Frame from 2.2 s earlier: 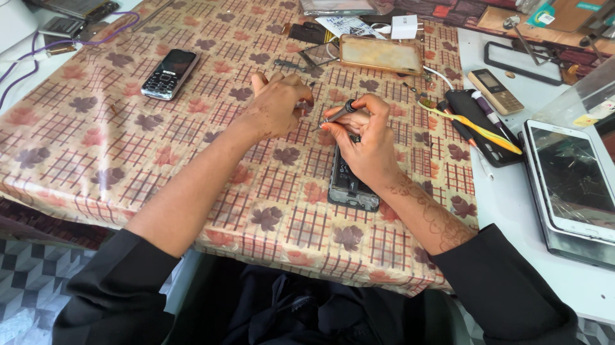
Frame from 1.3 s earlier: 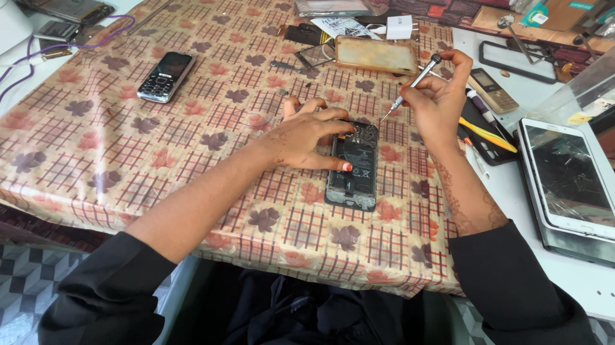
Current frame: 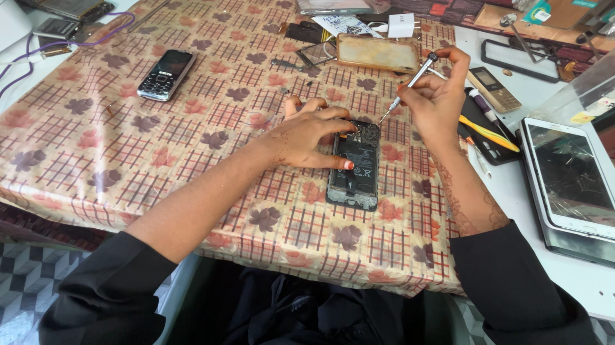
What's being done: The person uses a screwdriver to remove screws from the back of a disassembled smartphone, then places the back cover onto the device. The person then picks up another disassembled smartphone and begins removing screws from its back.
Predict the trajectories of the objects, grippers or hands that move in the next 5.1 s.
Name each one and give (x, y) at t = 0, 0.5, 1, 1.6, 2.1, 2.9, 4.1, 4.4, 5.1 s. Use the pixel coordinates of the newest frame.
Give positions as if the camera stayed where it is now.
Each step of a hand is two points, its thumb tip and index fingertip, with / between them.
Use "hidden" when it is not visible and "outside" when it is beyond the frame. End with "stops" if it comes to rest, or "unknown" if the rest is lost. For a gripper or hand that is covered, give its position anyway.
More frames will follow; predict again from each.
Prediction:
silver precision screwdriver with black cap: (409, 87) (411, 83) (411, 90) (411, 89) (411, 89) (411, 88) (406, 87) (400, 90) (399, 95)
right hand: (403, 88)/(438, 53) (410, 91)/(439, 53) (411, 98)/(436, 56) (410, 97)/(435, 57) (410, 97)/(435, 57) (411, 97)/(435, 57) (404, 96)/(429, 54) (396, 100)/(423, 68) (400, 97)/(426, 73)

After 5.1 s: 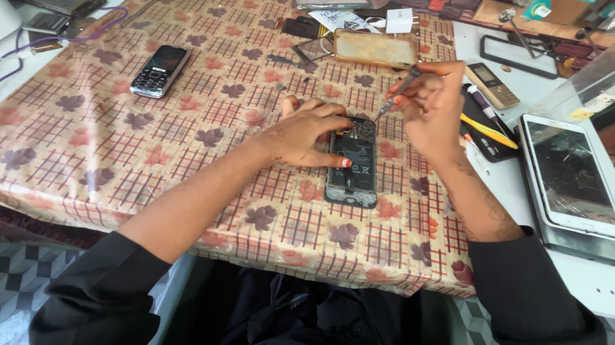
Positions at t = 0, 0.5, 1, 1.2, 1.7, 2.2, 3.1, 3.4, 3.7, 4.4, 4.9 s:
silver precision screwdriver with black cap: (397, 93) (395, 93) (395, 93) (391, 92) (393, 95) (390, 94) (400, 90) (380, 112) (371, 118) (396, 99) (401, 98)
left hand: (343, 170)/(347, 127) (338, 138)/(349, 111) (284, 117)/(295, 110) (282, 116)/(289, 112) (314, 117)/(323, 112) (357, 157)/(351, 147) (345, 160)/(337, 142) stops
right hand: (397, 94)/(423, 70) (391, 96)/(417, 63) (385, 97)/(419, 63) (379, 98)/(411, 62) (383, 98)/(413, 64) (372, 103)/(410, 63) (380, 97)/(429, 62) (365, 124)/(405, 77) (359, 136)/(389, 86) (381, 110)/(421, 68) (388, 107)/(427, 68)

